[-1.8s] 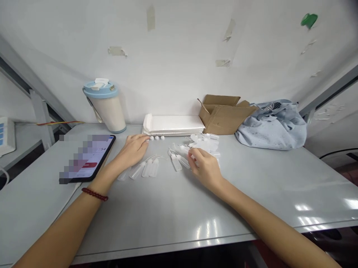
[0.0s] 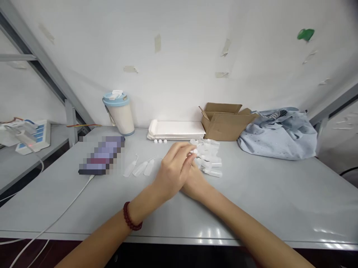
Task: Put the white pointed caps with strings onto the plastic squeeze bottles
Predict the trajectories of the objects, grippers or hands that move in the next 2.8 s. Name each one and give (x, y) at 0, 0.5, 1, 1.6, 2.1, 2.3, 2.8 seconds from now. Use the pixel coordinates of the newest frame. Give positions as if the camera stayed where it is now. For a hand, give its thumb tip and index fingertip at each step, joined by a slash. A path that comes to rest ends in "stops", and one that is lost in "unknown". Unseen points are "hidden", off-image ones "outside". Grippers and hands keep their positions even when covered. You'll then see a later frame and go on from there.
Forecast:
white pointed cap with string: (195, 151) (164, 142) (168, 155) (170, 160) stops
translucent plastic squeeze bottle: hidden hidden (173, 161) (178, 162) (178, 163) (180, 162) (180, 162)
left hand: (192, 154)/(198, 149) (165, 143)/(164, 145) (168, 153)/(170, 154) (172, 160)/(170, 156) (172, 159)/(170, 160) (172, 161)/(170, 160) (175, 163)/(176, 166)
right hand: (173, 172)/(171, 169) (175, 167)/(172, 165) (179, 171)/(172, 171) (181, 154)/(181, 161) (181, 158)/(178, 162) (181, 154)/(181, 162) (184, 152)/(182, 160)

